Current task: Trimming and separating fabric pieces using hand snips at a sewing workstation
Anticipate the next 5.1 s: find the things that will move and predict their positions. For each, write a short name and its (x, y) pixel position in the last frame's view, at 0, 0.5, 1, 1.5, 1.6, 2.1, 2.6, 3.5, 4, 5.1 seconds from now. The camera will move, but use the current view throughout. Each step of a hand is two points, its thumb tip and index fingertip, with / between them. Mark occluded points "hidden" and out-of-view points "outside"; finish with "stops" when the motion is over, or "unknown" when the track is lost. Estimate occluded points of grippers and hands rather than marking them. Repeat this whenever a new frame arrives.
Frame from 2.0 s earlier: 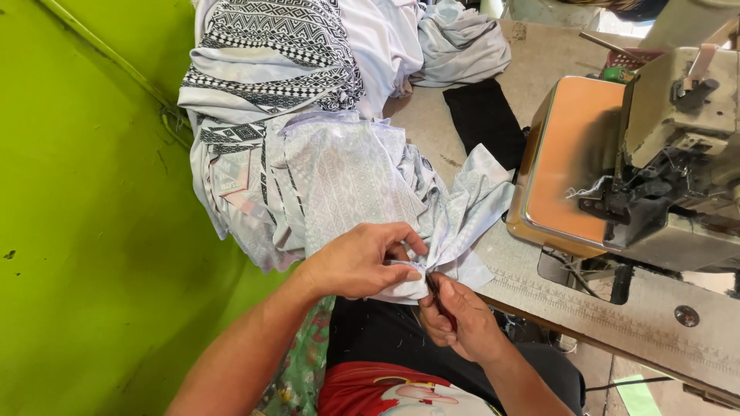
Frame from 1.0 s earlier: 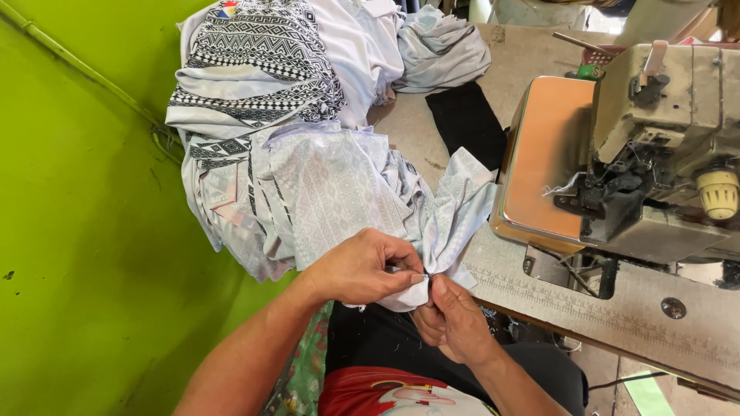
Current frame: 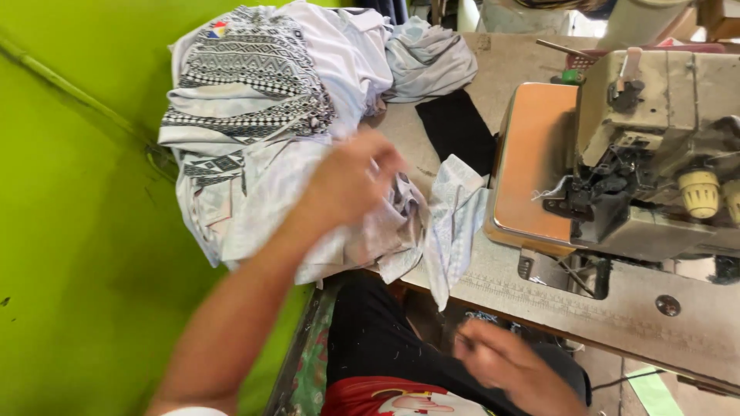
dark metal thread snips: (466, 340) outside hidden hidden hidden hidden hidden outside outside hidden
stack of inside-out white fabric pieces: (347, 225) (347, 225) (347, 225) (351, 206) (346, 205) (360, 214) (373, 226) (400, 210) stops
inside-out white fabric piece: (364, 220) (318, 197) hidden hidden hidden hidden hidden hidden hidden hidden
inside-out white fabric piece: (454, 225) (443, 221) (350, 206) (351, 199) (350, 193) hidden hidden hidden hidden hidden
patterned sleeve with letter logo: hidden hidden hidden hidden hidden hidden hidden hidden (431, 209) (392, 209)
left hand: (398, 166)/(394, 167) (438, 191)/(439, 187) (329, 164)/(325, 128) (402, 224)/(355, 161) (403, 235)/(357, 163) (408, 237)/(411, 173) (399, 231)/(404, 177) (334, 234)/(329, 202) (379, 192)/(397, 164) (352, 166)/(352, 162)
right hand: (483, 348)/(465, 358) outside unknown

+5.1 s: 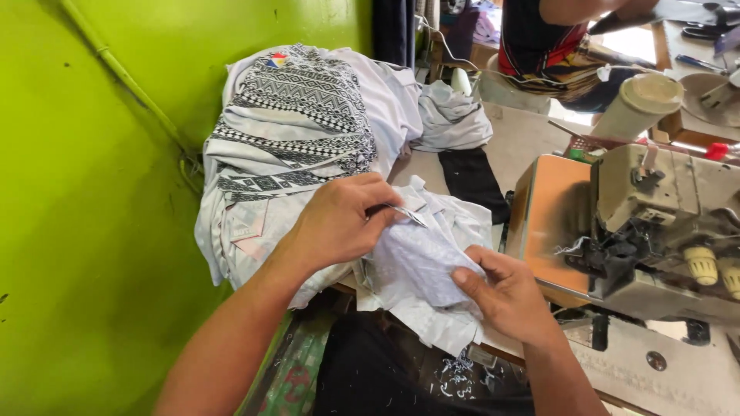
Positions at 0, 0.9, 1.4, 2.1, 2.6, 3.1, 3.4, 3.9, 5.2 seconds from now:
patterned sleeve with letter logo: (425, 254) (427, 320) (459, 343) (479, 199) (471, 201) (510, 224) (561, 226) (400, 237) (298, 94)
left hand: (402, 211)/(400, 207) (420, 279)/(418, 270) (375, 314)/(390, 313) (351, 160)/(366, 175) (447, 147)/(415, 178) (591, 118)/(589, 117) (640, 150)/(661, 189) (312, 188)/(360, 153) (384, 222)/(395, 218)
right hand: (453, 274)/(454, 284) (455, 277)/(449, 291) (574, 303)/(560, 317) (600, 166)/(588, 162) (575, 107)/(566, 112) (629, 83)/(601, 48) (553, 105)/(534, 83) (516, 124)/(493, 92) (473, 259)/(469, 256)

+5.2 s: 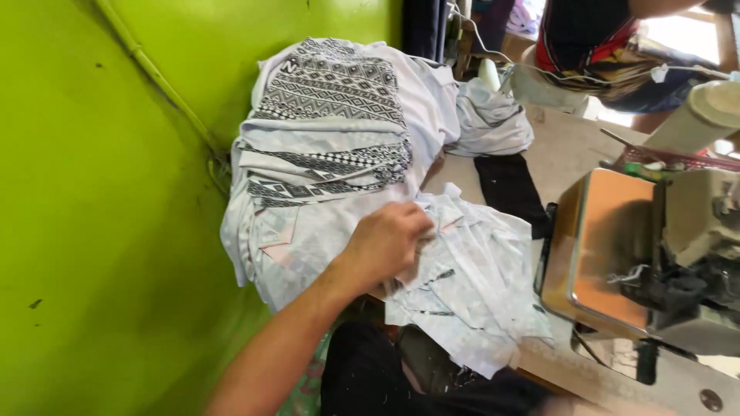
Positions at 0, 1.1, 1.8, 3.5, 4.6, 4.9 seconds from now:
patterned sleeve with flag patch: (451, 272) (440, 291) (446, 292) (536, 356) (469, 375) (373, 72)
left hand: (414, 235)/(426, 231) (396, 255)/(392, 257) (406, 260)/(401, 261) (354, 405)/outside (323, 327)/(297, 333) (173, 41)/(251, 34)
right hand: (526, 300)/(520, 294) (405, 298)/(407, 264) (427, 248)/(437, 256) (570, 328)/(566, 308) (569, 345)/(605, 355) (524, 49)/(488, 47)

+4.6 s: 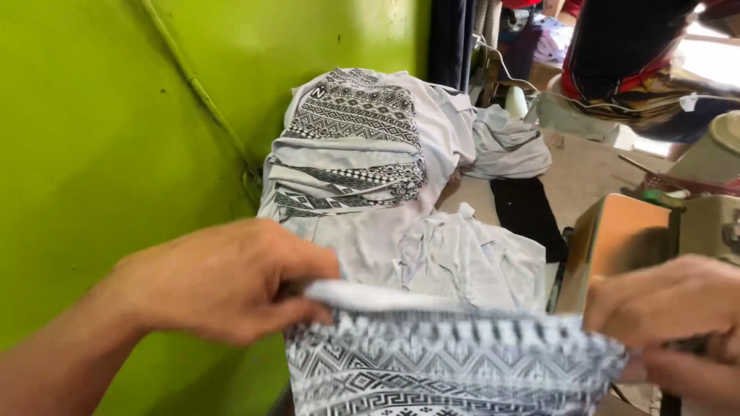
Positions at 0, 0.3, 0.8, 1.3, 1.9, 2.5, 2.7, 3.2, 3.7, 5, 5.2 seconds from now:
patterned sleeve with flag patch: (445, 358) (383, 104) (346, 123) (347, 127) (347, 127) (347, 127) (347, 127) (347, 127) (347, 127) hidden hidden
patterned sleeve with letter logo: hidden (442, 280) (442, 280) (442, 280) (459, 286) (458, 299) (422, 310) (451, 285) (447, 354) (345, 127) (345, 127)
left hand: (328, 320)/(305, 324) (224, 80)/(285, 74) (273, 172)/(296, 163) (414, 289)/(406, 282) (441, 286)/(431, 278) (435, 246)/(435, 248) (454, 274)/(437, 232) (376, 312)/(385, 295) (336, 315)/(350, 351) (385, 293)/(398, 294) (404, 244)/(401, 238)
right hand: (556, 353)/(594, 367) (518, 84)/(486, 83) (403, 171)/(394, 163) (438, 297)/(435, 290) (448, 268)/(444, 263) (442, 289)/(456, 265) (446, 264)/(448, 266) (517, 227)/(495, 235) outside (430, 246)/(421, 241) (420, 281)/(423, 272)

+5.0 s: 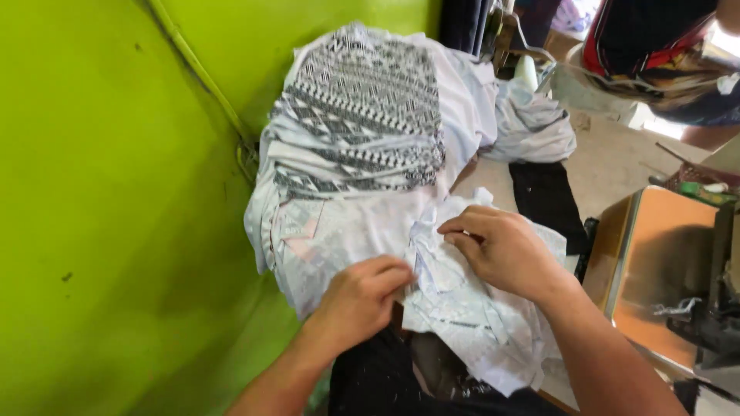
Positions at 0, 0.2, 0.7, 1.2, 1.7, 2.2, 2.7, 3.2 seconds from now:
patterned sleeve with flag patch: (462, 283) (462, 283) (475, 278) (515, 299) (488, 337) (557, 339) outside outside
left hand: (397, 282)/(412, 284) (418, 227)/(414, 221) (443, 195)/(440, 204) (497, 255)/(466, 219) (484, 245)/(474, 223) (441, 299)/(454, 258) (384, 248)/(388, 251) (403, 369)/(410, 313)
right hand: (451, 235)/(442, 229) (434, 269)/(437, 258) (429, 295)/(461, 232) (487, 236)/(503, 256) (493, 252)/(492, 253) (601, 229)/(573, 236) (680, 394)/(658, 370) (739, 376)/(691, 381)

